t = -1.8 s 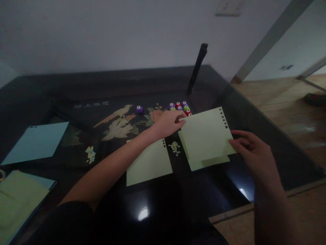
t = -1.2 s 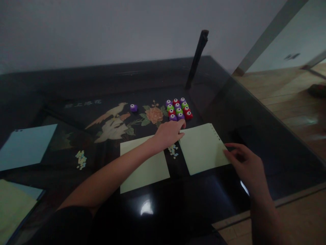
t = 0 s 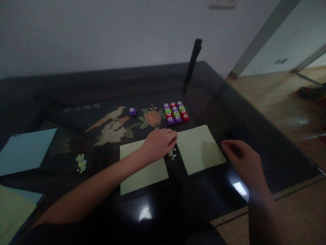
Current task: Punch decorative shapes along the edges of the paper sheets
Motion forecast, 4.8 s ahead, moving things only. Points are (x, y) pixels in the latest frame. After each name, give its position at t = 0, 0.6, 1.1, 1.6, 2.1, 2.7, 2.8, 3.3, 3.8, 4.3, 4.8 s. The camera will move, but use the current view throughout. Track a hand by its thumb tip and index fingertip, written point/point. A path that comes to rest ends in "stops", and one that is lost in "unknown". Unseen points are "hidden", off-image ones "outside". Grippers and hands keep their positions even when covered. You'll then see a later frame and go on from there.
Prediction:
light green paper sheet: (144, 167) (144, 167) (144, 167) (143, 164) (138, 157) (140, 160) (140, 161) (141, 164) (142, 164) (142, 163) (139, 167)
purple craft punch: (132, 112) (132, 112) (132, 112) (132, 112) (132, 112) (132, 112) (132, 112) (133, 112) (134, 105) (147, 142) (150, 149)
left hand: (175, 140)/(174, 141) (121, 150)/(123, 147) (127, 154)/(125, 145) (126, 153)/(125, 148) (118, 146)/(117, 142) (117, 139)/(121, 137) (121, 130)/(123, 129) (137, 111)/(131, 111) (135, 108)/(133, 109) (147, 145)/(148, 141) (149, 154)/(151, 149)
right hand: (224, 146)/(221, 145) (178, 142)/(176, 142) (159, 144)/(157, 137) (161, 148)/(159, 140) (155, 138)/(159, 141) (152, 142)/(155, 144) (152, 143)/(154, 145) (153, 145)/(157, 147) (154, 144)/(157, 147) (153, 142)/(157, 146) (161, 152)/(160, 145)

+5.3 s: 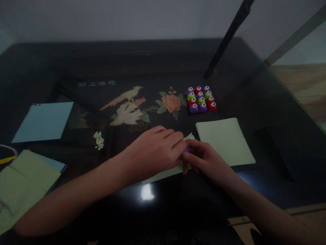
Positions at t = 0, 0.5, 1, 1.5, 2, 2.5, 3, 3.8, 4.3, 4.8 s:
light green paper sheet: (160, 173) (153, 155) (154, 163) (155, 161) (157, 161) (159, 159) (161, 160) stops
purple craft punch: (185, 149) (201, 137) (188, 149) (186, 151) stops
left hand: (183, 154)/(181, 149) (159, 136)/(170, 119) (163, 139)/(153, 145) (164, 139)/(155, 145) (163, 139)/(155, 144) (166, 138)/(159, 143) (169, 140)/(165, 144) (170, 139)/(166, 144) stops
right hand: (177, 155)/(180, 156) (199, 140)/(195, 135) (190, 148)/(181, 144) (187, 151)/(180, 147) (186, 153)/(180, 148) (183, 157)/(180, 148) stops

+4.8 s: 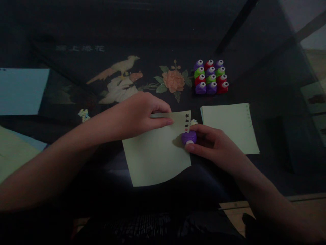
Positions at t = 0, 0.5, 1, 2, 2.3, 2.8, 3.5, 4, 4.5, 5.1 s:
light green paper sheet: (158, 148) (159, 148) (160, 148) (171, 138) (170, 137) (170, 139) (167, 140) (161, 134) (152, 135) (151, 139)
purple craft punch: (189, 139) (190, 138) (191, 138) (203, 130) (201, 128) (201, 128) (198, 130) (201, 128) (209, 124) (207, 125)
left hand: (173, 122)/(166, 126) (174, 121)/(167, 125) (175, 121)/(168, 125) (187, 114)/(178, 121) (187, 115)/(179, 120) (186, 114)/(178, 120) (181, 116)/(177, 121) (175, 112)/(168, 117) (166, 114)/(159, 117) (166, 116)/(158, 120)
right hand: (182, 147)/(181, 136) (183, 146)/(183, 137) (183, 145)/(185, 138) (195, 135)/(195, 131) (193, 134)/(194, 129) (194, 134)/(194, 128) (191, 139)/(191, 126) (194, 135)/(196, 125) (204, 129)/(203, 121) (202, 136)/(203, 114)

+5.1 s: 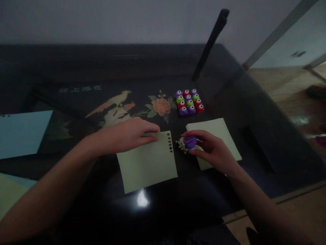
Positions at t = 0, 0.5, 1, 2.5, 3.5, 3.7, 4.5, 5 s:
light green paper sheet: (147, 161) (145, 164) (163, 167) (162, 166) (181, 144) (197, 146) (212, 143) (212, 144)
purple craft punch: (190, 142) (192, 140) (226, 128) (184, 114) stops
left hand: (157, 139)/(151, 144) (156, 140)/(150, 146) (177, 136)/(176, 134) (176, 143)/(180, 146) (170, 123)/(171, 122) (180, 123)/(181, 123) (201, 120)/(199, 121) (188, 150)/(189, 146)
right hand: (189, 152)/(186, 134) (190, 148)/(189, 134) (221, 137)/(221, 123) (184, 119)/(185, 114) (204, 147)/(204, 144) (226, 146)/(222, 141) (234, 145)/(232, 140) (237, 140)/(234, 135)

